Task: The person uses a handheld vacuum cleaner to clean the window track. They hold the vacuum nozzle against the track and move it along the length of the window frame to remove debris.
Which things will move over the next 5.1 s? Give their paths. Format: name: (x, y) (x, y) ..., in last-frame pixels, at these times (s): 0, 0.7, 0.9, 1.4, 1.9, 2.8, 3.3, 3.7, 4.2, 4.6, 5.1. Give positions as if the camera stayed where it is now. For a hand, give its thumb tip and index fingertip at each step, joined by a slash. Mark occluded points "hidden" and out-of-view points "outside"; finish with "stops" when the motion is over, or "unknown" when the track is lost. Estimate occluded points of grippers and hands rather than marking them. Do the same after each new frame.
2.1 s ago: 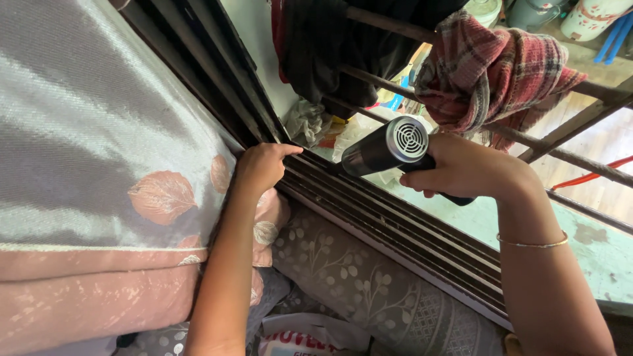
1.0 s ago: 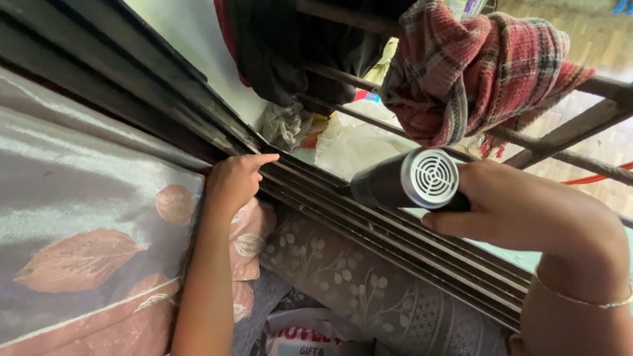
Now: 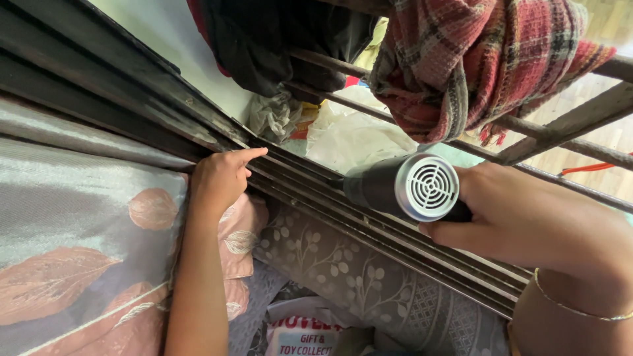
black and silver handheld vacuum cleaner: (402, 188) (430, 199) (429, 205) (471, 205) (462, 216) (519, 274) (528, 310) (551, 316) (559, 330) (549, 335) (564, 320)
right hand: (435, 234)/(462, 223) (453, 250)/(469, 233) (453, 258)/(477, 239) (494, 260)/(491, 237) (498, 275)/(490, 252) (564, 352)/(554, 309) outside/(549, 301) outside/(553, 300) outside/(561, 313) outside/(568, 318) outside/(571, 318)

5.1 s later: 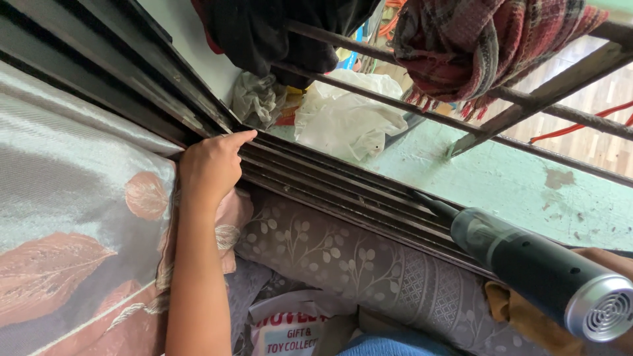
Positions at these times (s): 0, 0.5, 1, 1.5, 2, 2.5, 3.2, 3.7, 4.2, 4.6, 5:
black and silver handheld vacuum cleaner: (539, 269) (558, 281) (495, 232) (478, 216) (485, 210) (496, 219) (518, 227) (525, 238) (525, 234) stops
left hand: (237, 151)/(251, 130) (236, 152)/(251, 130) (233, 149)/(251, 130) (232, 148)/(250, 128) (233, 148)/(251, 127) (234, 148)/(251, 127) (234, 149)/(251, 127) (234, 148)/(251, 128) (237, 151)/(252, 129) (240, 149)/(254, 129) (249, 144)/(252, 128)
right hand: (551, 315)/(544, 266) (549, 311)/(544, 262) (523, 280)/(520, 223) (515, 270)/(513, 201) (521, 265)/(517, 218) (529, 270)/(528, 211) (542, 270)/(539, 232) (551, 272)/(548, 238) (551, 278)/(546, 243) (562, 290)/(554, 252) (572, 293)/(562, 251)

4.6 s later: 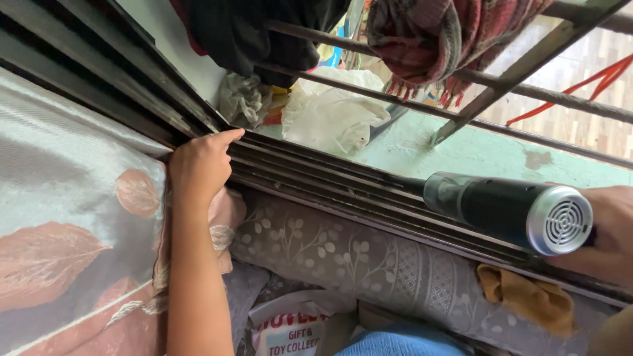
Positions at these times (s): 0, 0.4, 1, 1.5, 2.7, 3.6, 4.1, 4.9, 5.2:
black and silver handheld vacuum cleaner: (504, 210) (502, 210) (511, 220) (521, 229) (557, 257) (433, 187) (280, 118) (288, 122) (299, 126)
left hand: (227, 150)/(239, 130) (235, 144)/(237, 128) (228, 149)/(229, 133) (225, 153)/(226, 138) (239, 148)/(242, 130) (203, 144)/(205, 128) (204, 135)/(202, 117) stops
right hand: (542, 264)/(532, 230) (549, 264)/(539, 226) (561, 275)/(544, 223) (566, 286)/(552, 233) (604, 323)/(602, 239) (459, 235)/(469, 209) (311, 151)/(322, 129) (320, 156)/(331, 135) (332, 160)/(337, 136)

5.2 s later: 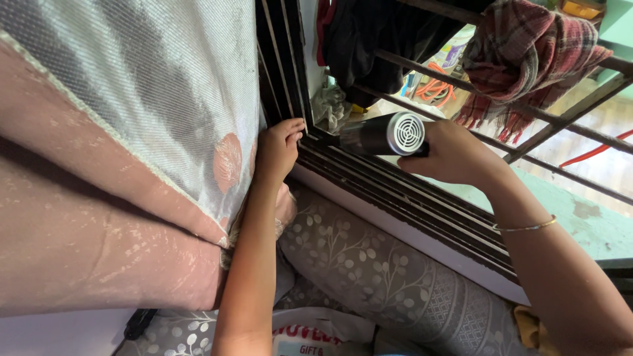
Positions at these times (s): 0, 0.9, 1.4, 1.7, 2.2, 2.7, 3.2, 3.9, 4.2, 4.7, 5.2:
black and silver handheld vacuum cleaner: (382, 135) (432, 167) (463, 188) (485, 194) (375, 149) (359, 156) (364, 148) (377, 156) (377, 160) (380, 170) (365, 159)
right hand: (404, 166)/(410, 149) (452, 199)/(466, 188) (480, 224)/(493, 210) (499, 232)/(507, 210) (392, 181)/(396, 163) (376, 185)/(386, 170) (384, 177)/(390, 160) (395, 186)/(404, 171) (395, 191)/(404, 177) (396, 199)/(403, 185) (382, 190)/(386, 176)

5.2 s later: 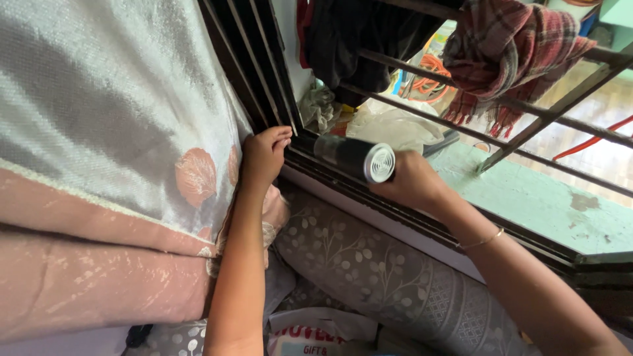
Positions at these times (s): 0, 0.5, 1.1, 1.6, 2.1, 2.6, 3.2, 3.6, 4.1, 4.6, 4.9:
black and silver handheld vacuum cleaner: (356, 157) (359, 142) (355, 145) (359, 136) (358, 140) (350, 148) (352, 135) (344, 138) (366, 147) stops
right hand: (375, 188)/(379, 174) (374, 171)/(374, 153) (371, 172)/(374, 155) (380, 165)/(382, 148) (384, 171)/(388, 153) (373, 175)/(375, 154) (368, 163)/(368, 144) (366, 166)/(367, 148) (387, 176)/(391, 163) stops

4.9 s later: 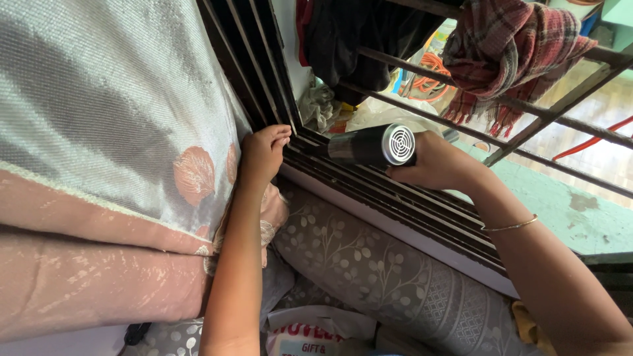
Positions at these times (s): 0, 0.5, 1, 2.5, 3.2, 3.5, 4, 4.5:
black and silver handheld vacuum cleaner: (373, 145) (372, 145) (384, 145) (406, 153) (421, 160) (429, 162) (434, 165) (458, 167)
left hand: (285, 135)/(289, 126) (284, 136)/(288, 126) (285, 137)/(290, 127) (291, 137)/(293, 125) (342, 170)/(349, 164) (340, 175)/(355, 178) (340, 176)/(360, 181) (339, 182)/(366, 184)
right hand: (392, 175)/(393, 159) (391, 174)/(395, 161) (407, 173)/(408, 157) (430, 184)/(436, 170) (442, 194)/(449, 183) (453, 197)/(464, 187) (456, 200)/(470, 197) (481, 205)/(497, 200)

